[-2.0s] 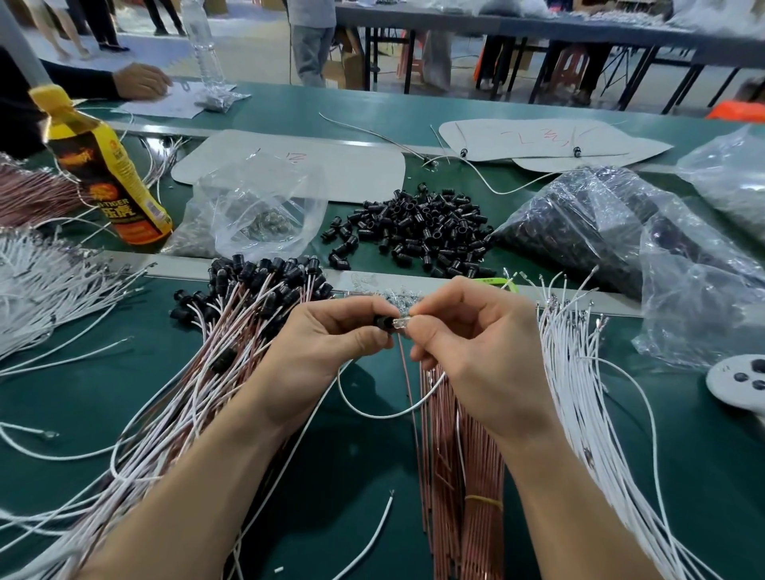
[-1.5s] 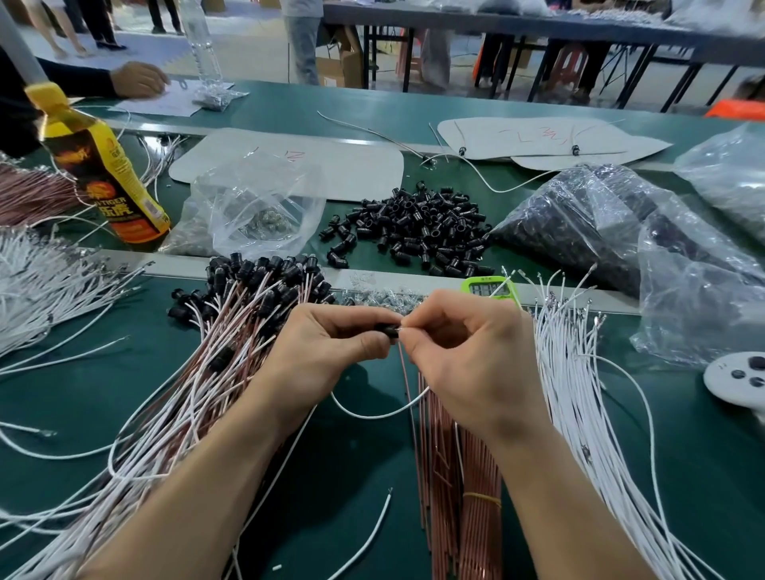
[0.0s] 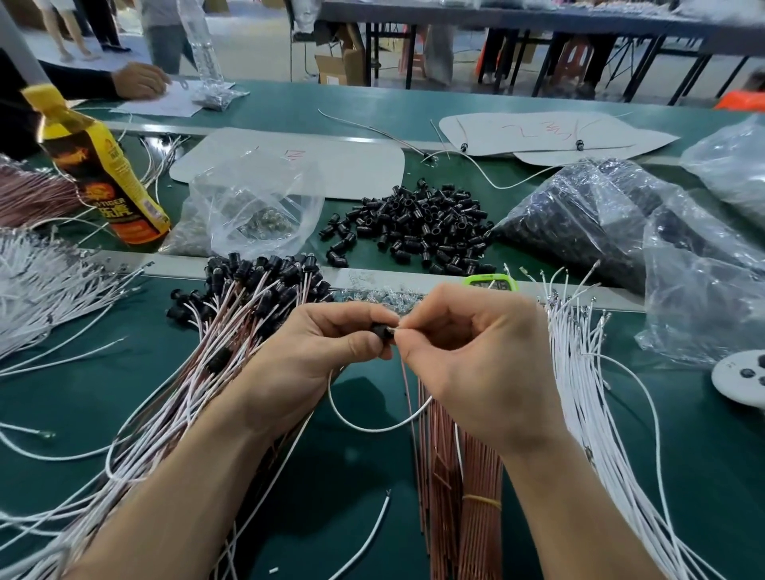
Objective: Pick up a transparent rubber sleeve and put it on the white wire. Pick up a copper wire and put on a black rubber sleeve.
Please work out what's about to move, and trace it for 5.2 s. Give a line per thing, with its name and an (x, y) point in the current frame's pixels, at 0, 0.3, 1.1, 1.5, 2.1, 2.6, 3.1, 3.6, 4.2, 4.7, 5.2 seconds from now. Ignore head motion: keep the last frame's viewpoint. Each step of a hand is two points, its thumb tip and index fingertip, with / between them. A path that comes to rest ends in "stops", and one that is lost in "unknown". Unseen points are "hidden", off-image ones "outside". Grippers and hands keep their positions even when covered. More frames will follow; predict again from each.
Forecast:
white and copper wire assembly with black sleeve: (381, 332) (384, 337) (393, 368) (345, 322) (150, 217) (224, 402) hidden hidden hidden hidden hidden
copper wire: hidden hidden hidden hidden hidden hidden hidden hidden (411, 375) (485, 279) (453, 303)
left hand: (388, 346)/(399, 321) (391, 350)/(402, 332) (398, 371)/(419, 365) (350, 280)/(367, 274) (159, 121)/(166, 142) (280, 275)/(273, 253) (374, 290)/(381, 289) (384, 364)/(384, 370) (392, 372)/(379, 378) (389, 244)/(411, 233) (416, 248)/(417, 246)
right hand: (397, 332)/(403, 336) (393, 338)/(398, 345) (400, 371)/(377, 338) (326, 333)/(344, 289) (92, 302)/(50, 453) (157, 475)/(225, 519) (446, 379)/(495, 411) (443, 375)/(450, 385) (377, 389)/(417, 413) (437, 300)/(425, 311) (419, 328)/(423, 322)

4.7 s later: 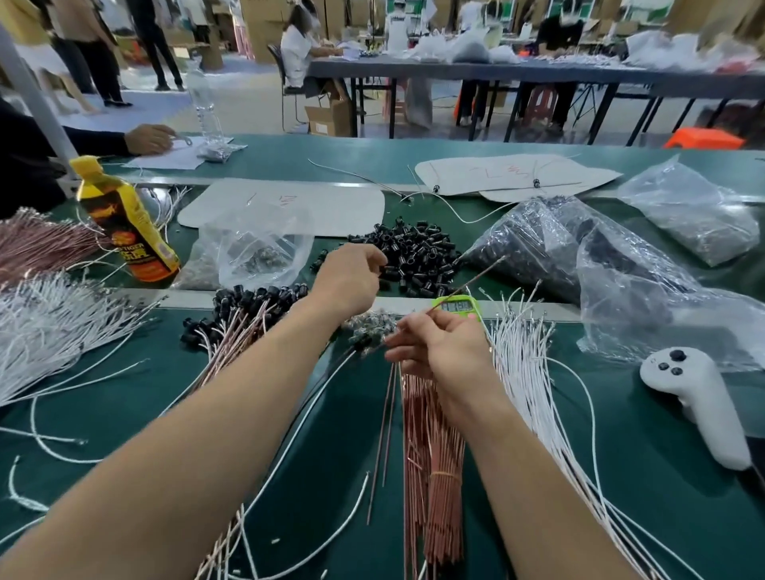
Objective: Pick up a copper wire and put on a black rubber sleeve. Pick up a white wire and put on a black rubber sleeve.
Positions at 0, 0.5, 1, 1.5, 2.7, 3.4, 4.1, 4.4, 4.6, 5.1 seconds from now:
copper wire: (445, 299) (422, 320) (450, 307) (452, 314) (443, 325) (385, 333) (382, 355) (366, 359) (355, 367) (333, 409)
black rubber sleeve: hidden hidden (337, 361) (348, 361) (366, 352) (357, 346) (368, 348) (373, 349) (369, 347) (364, 347)
left hand: (370, 274)/(388, 264) (394, 277)/(395, 275) (350, 374)/(348, 351) (362, 371)/(358, 352) (376, 356)/(374, 341) (340, 355)/(364, 337) (380, 375)/(386, 362) (385, 363)/(388, 330) (371, 361)/(372, 345) (360, 358)/(366, 350)
right hand: (408, 317)/(398, 327) (395, 342)/(398, 336) (407, 324)/(409, 327) (396, 326)/(401, 331) (383, 344)/(387, 345) (460, 312)/(457, 308) (384, 340)/(388, 329) (372, 349)/(372, 342) (408, 340)/(394, 335) (514, 400)/(521, 410)

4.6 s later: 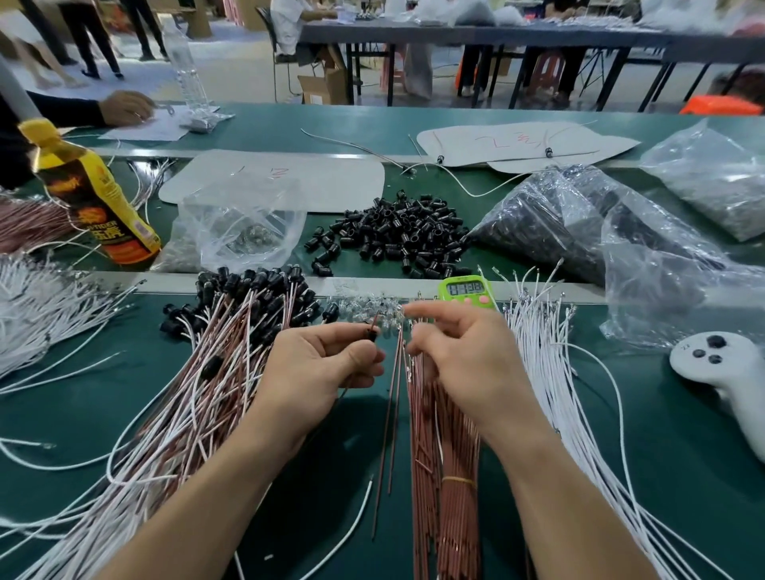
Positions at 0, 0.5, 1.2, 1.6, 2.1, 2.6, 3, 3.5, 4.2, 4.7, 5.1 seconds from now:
copper wire: (356, 356) (332, 402) (340, 397) (344, 413) (329, 406) hidden hidden hidden (307, 364) stops
black rubber sleeve: (372, 335) (365, 334) (372, 330) (378, 338) (365, 328) (376, 342) (375, 347) (377, 344) (300, 282) (276, 276) (288, 277)
white wire: hidden (515, 376) (499, 234) (439, 279) (404, 302) (482, 272) (482, 274) (418, 295) (322, 327) (367, 318) (374, 335)
left hand: (374, 350)/(374, 332) (362, 346)/(367, 337) (365, 341)/(376, 338) (378, 348)/(392, 344) (366, 342)/(375, 331) (373, 354)/(385, 341) (378, 360)/(384, 342) (385, 358)/(383, 337) (308, 296)/(313, 285) (286, 284)/(285, 273) (297, 289)/(298, 278)
right hand: (415, 326)/(400, 321) (533, 390)/(541, 401) (518, 197)/(507, 198) (452, 260)/(437, 264) (379, 331)/(377, 335) (494, 259)/(488, 264) (493, 258)/(488, 265) (395, 312)/(394, 322) (368, 395)/(374, 394) (472, 346)/(468, 349) (507, 320)/(501, 289)

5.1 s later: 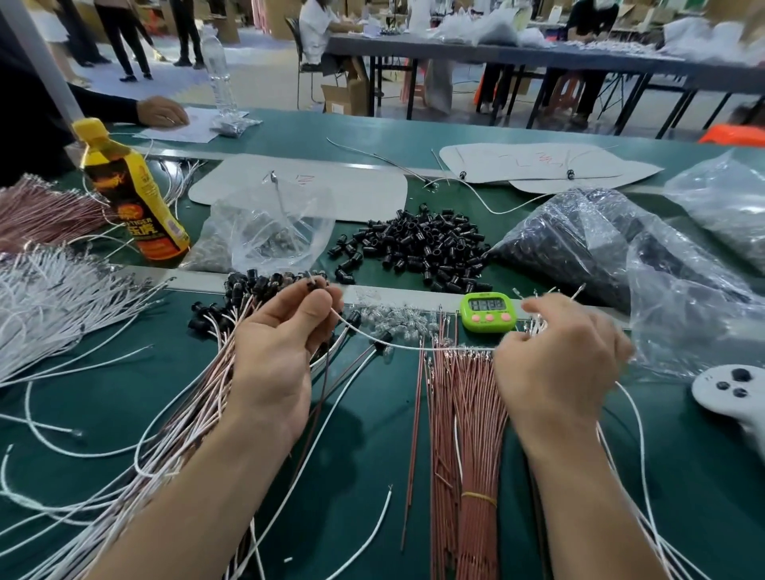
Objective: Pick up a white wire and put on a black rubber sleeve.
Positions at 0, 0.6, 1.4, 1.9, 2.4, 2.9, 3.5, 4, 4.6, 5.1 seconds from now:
copper wire: (326, 368) (350, 388) (362, 387) (367, 391) (363, 391) (361, 391) (366, 391) (371, 393) (367, 396) (363, 394)
black rubber sleeve: (317, 283) (360, 314) (380, 328) (380, 348) (377, 347) (377, 349) (382, 346) (381, 350) stops
white wire: (394, 346) (394, 356) (493, 392) (493, 395) (495, 396) (493, 398) (490, 397) (487, 398) (482, 398) (443, 394)
left hand: (324, 296)/(326, 285) (371, 325)/(372, 311) (385, 341)/(387, 318) (377, 331)/(385, 321) (376, 330)/(371, 321) (375, 335)/(376, 328) (382, 336)/(381, 326) (378, 338)/(383, 327) (376, 339)/(382, 330) (372, 335)/(378, 332)
right hand: (526, 339)/(521, 308) (386, 362)/(380, 344) (368, 346)/(363, 341) (371, 362)/(371, 364) (365, 366)/(370, 364) (360, 369)/(372, 370) (366, 355)/(361, 338) (372, 358)/(362, 347) (372, 358)/(358, 360) (425, 323)/(405, 312)

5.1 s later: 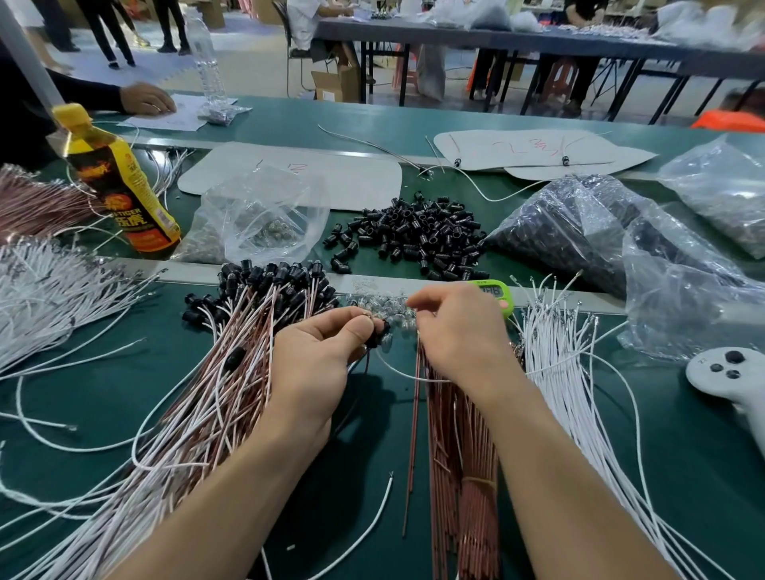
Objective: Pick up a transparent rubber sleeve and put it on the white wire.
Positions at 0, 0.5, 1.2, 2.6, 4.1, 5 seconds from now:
copper wire: (362, 383) (359, 389) (378, 390) hidden (380, 399) (372, 408)
black rubber sleeve: (374, 340) (369, 343) (392, 369) (392, 382) (395, 372) (396, 361)
white wire: (442, 381) (436, 382) (457, 396) (453, 400) (448, 404) (516, 375)
transparent rubber sleeve: hidden hidden (417, 329) (415, 353) (407, 350) (399, 334)
left hand: (370, 324)/(376, 320) (365, 323)/(374, 322) (397, 348)/(407, 347) (406, 360)/(415, 350) (406, 352)/(408, 341) (401, 345)/(402, 332)
right hand: (423, 311)/(402, 300) (389, 322)/(397, 319) (432, 326)/(417, 334) (420, 345)/(418, 345) (407, 357)/(403, 359) (392, 356)/(381, 352)

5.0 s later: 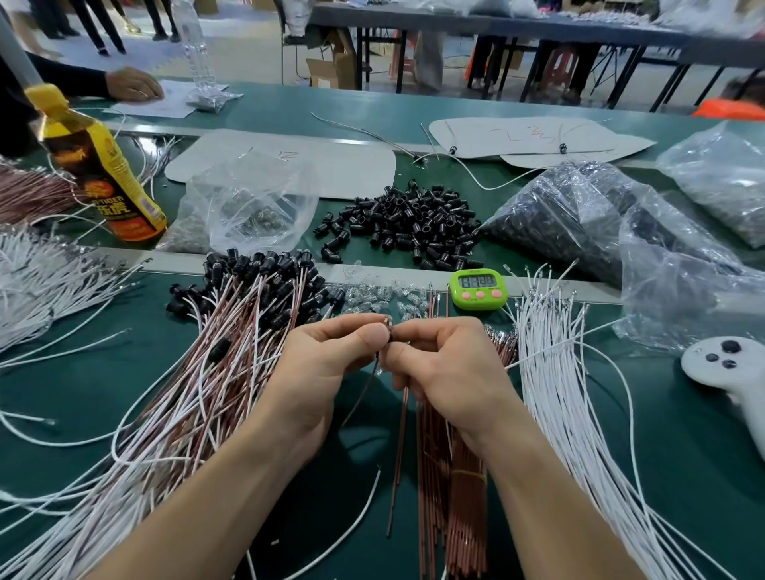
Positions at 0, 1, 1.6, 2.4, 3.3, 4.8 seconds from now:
copper wire: (360, 401) (367, 415) (368, 425) (346, 453) (347, 458) (367, 427)
black rubber sleeve: (385, 352) (390, 375) (391, 378) hidden hidden (391, 380)
white wire: (508, 366) (454, 401) (458, 404) (459, 410) (458, 416) (466, 421)
transparent rubber sleeve: (388, 324) (409, 345) stops
left hand: (389, 335)/(391, 322) (399, 350)/(403, 344) (406, 351)/(408, 339) (404, 350)/(412, 331) (401, 352)/(410, 346) (398, 359)/(399, 354)
right hand: (380, 347)/(369, 343) (415, 331)/(417, 337) (416, 334)/(415, 337) (415, 332)/(412, 335) (415, 333)/(413, 336) (408, 331)/(415, 335)

